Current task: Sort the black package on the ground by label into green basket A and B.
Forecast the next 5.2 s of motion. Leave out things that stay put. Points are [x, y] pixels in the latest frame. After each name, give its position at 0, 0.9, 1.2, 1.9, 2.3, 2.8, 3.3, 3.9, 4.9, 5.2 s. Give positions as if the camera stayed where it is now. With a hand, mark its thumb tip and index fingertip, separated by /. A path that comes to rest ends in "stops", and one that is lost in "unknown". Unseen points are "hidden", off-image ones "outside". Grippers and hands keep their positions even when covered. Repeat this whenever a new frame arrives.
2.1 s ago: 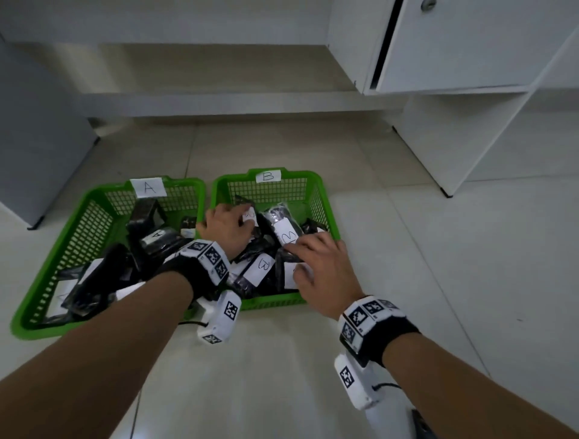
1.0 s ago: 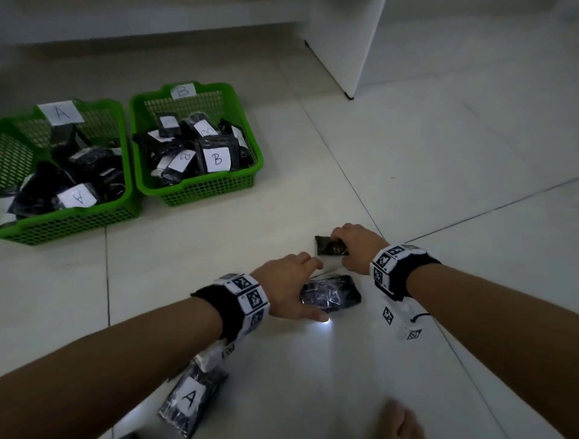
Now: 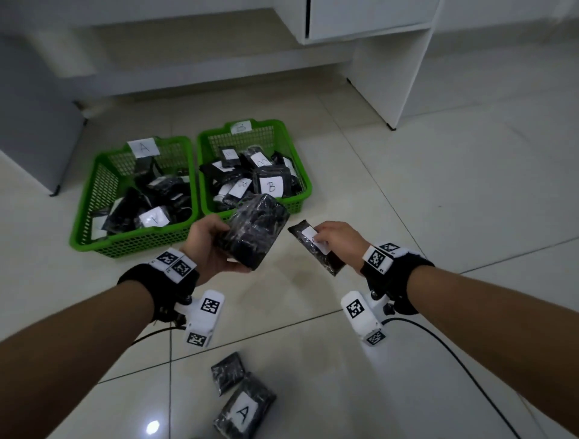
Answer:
large black package labelled B: [254, 231] [155, 179] [154, 158] [242, 140] [245, 134] [246, 140] [257, 160] hidden hidden hidden
small flat black package labelled B: [317, 246] [231, 156] [242, 160] [271, 146] hidden hidden hidden hidden hidden hidden
boxy black package labelled A: [244, 409] [244, 409] [244, 409] [244, 409] [244, 409] [244, 409] [244, 409] [244, 409] [266, 333] [249, 270]
small square black package labelled A: [228, 371] [228, 371] [228, 371] [228, 371] [228, 371] [228, 371] [228, 371] [228, 371] [232, 351] [188, 299]
left hand: [230, 228]/[249, 229] [175, 223]/[128, 171] [174, 179]/[131, 146] [252, 148]/[232, 130] [250, 145]/[229, 127] [235, 167]/[221, 148] [232, 167]/[216, 156] [179, 280]/[174, 272] [229, 366]/[225, 350] [172, 308]/[187, 303]
right hand: [318, 239]/[310, 240] [235, 177]/[233, 147] [247, 177]/[252, 160] [273, 146]/[280, 155] [269, 141]/[274, 143] [244, 145]/[243, 121] [242, 133]/[248, 130] [180, 249]/[187, 237] [281, 349]/[267, 322] [259, 289]/[252, 262]

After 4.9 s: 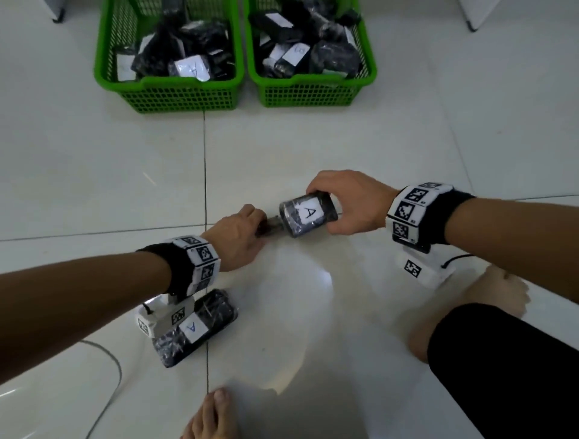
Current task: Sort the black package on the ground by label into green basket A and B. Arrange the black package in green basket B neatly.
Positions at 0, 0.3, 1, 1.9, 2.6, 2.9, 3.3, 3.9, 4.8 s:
boxy black package labelled A: [308, 214] [299, 148] [218, 17] outside [210, 0] stops
small square black package labelled A: [270, 225] [232, 165] [131, 1] hidden hidden hidden hidden hidden hidden
long black package labelled A: [195, 327] [195, 327] hidden hidden [209, 318] [164, 242] [123, 85] outside [138, 22]
left hand: [266, 238]/[261, 224] [216, 170]/[228, 171] [120, 6]/outside [145, 9]/[144, 30] [210, 354]/[187, 307] [174, 267]/[151, 246] [125, 109]/[89, 62] outside [263, 56]/[227, 22]
right hand: [326, 227]/[312, 202] [312, 168]/[307, 138] [220, 26]/outside outside [188, 223]/[173, 217] [177, 128]/[152, 111] [210, 77]/[196, 81] [231, 89]/[206, 78] [326, 1]/outside

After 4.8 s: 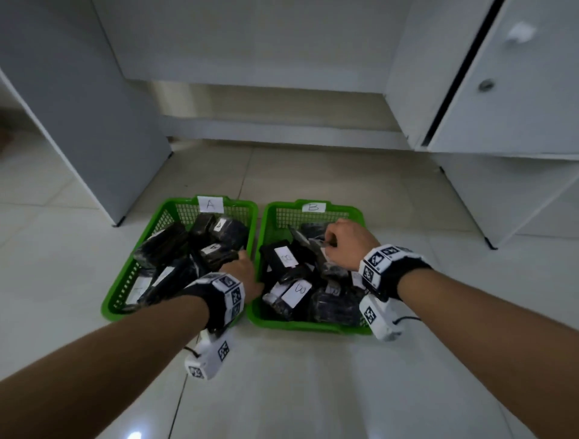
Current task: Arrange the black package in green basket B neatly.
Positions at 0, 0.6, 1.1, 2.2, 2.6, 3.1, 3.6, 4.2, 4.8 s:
block-shaped black package labelled B: [313, 232] [315, 237] [312, 237] [322, 220] [315, 214] [318, 204] [332, 210] [328, 226] [324, 235]
left hand: [265, 285]/[239, 251] [259, 312]/[248, 290] [272, 238]/[259, 239] [314, 229]/[309, 203] [298, 193]/[298, 227] [309, 196]/[309, 215] [299, 230]/[309, 231] [292, 243]/[282, 246] [289, 241]/[283, 245]
right hand: [329, 247]/[329, 242] [333, 249]/[329, 239] [326, 248]/[327, 247] [339, 213]/[331, 212] [326, 211]/[328, 211] [322, 204]/[332, 209] [336, 233]/[336, 206] [338, 237]/[320, 219] [331, 252]/[333, 232]

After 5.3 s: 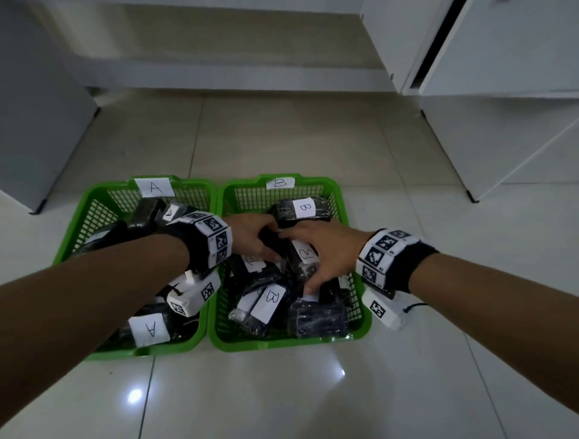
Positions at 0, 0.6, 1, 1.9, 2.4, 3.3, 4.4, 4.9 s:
wide black pouch labelled B: hidden [303, 217] [258, 210] [298, 184] [298, 185] [243, 217] [245, 232] [250, 229]
flat black pouch with long B label: [254, 264] [244, 296] stops
thin black packet labelled B: hidden hidden hidden hidden [256, 206] [194, 182] [227, 196] [264, 207]
left hand: [280, 259]/[277, 233] [263, 225]/[254, 228] [229, 195]/[237, 193] [262, 225]/[265, 221] [260, 226]/[256, 233] [211, 193]/[213, 198] [238, 216]/[226, 224] [261, 233]/[249, 216]
right hand: [302, 294]/[281, 234] [313, 226]/[320, 211] [303, 221]/[323, 221] [325, 189]/[320, 189] [322, 192]/[323, 195] [255, 228]/[272, 225] [271, 233]/[272, 231] [287, 200]/[285, 187]

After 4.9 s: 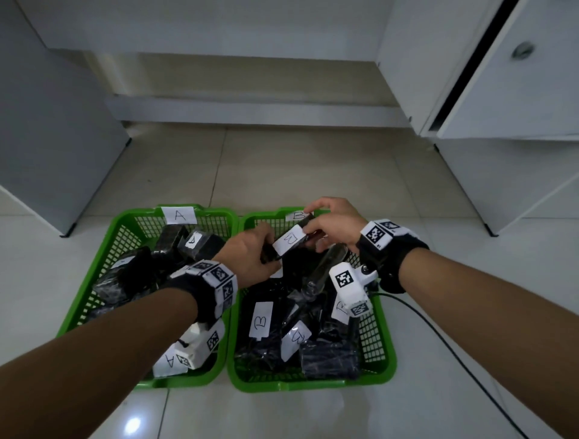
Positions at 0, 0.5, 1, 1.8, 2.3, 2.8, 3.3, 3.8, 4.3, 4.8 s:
block-shaped black package labelled B: hidden [314, 240] [315, 225] [277, 235] [277, 235] [273, 249] [269, 263] [290, 240] [289, 240] [278, 233]
slim shiny black package labelled B: hidden hidden hidden hidden hidden hidden [315, 283] [331, 233] [333, 229] [307, 241]
thin black packet labelled B: [289, 240] [316, 260] [316, 260] [316, 260] [324, 248] [295, 236] [291, 231] hidden hidden hidden
left hand: [282, 263]/[270, 246] [294, 296]/[298, 279] [261, 305]/[274, 299] [293, 279]/[293, 274] [285, 256]/[286, 249] [287, 252]/[280, 247] [273, 260]/[260, 260] [277, 258]/[269, 248] [285, 258]/[273, 230] [286, 219]/[278, 220]
right hand: [307, 231]/[305, 218] [328, 246]/[326, 235] [316, 245]/[323, 232] [272, 226]/[283, 211] [325, 254]/[322, 245] [301, 258]/[303, 244] [340, 291]/[305, 274] [342, 240]/[331, 217] [346, 221]/[341, 214] [313, 231]/[314, 228]

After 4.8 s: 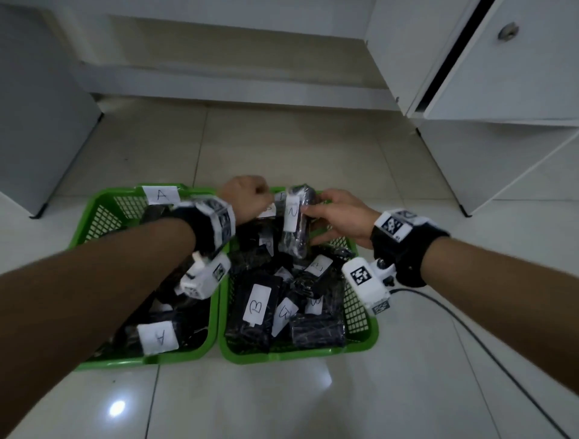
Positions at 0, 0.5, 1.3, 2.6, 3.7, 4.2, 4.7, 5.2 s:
large black package labelled B: hidden hidden [321, 297] [321, 297] [335, 242] [317, 222] stops
block-shaped black package labelled B: [268, 211] [261, 224] hidden hidden hidden hidden hidden hidden
slim shiny black package labelled B: [295, 220] [271, 237] hidden [269, 237] [272, 227] [267, 224] stops
narrow black packet labelled B: [317, 270] [318, 277] [318, 267] [320, 198] hidden hidden hidden hidden
left hand: [275, 198]/[266, 199] [251, 234]/[253, 238] [260, 217]/[263, 209] [260, 206]/[255, 188] [283, 244]/[277, 208] [282, 242]/[276, 207] stops
right hand: [302, 209]/[303, 207] [336, 278]/[306, 255] [320, 261]/[320, 251] [336, 200]/[325, 190] [340, 234]/[338, 229] [325, 210]/[324, 198] [329, 204]/[326, 189] [318, 309]/[304, 255]

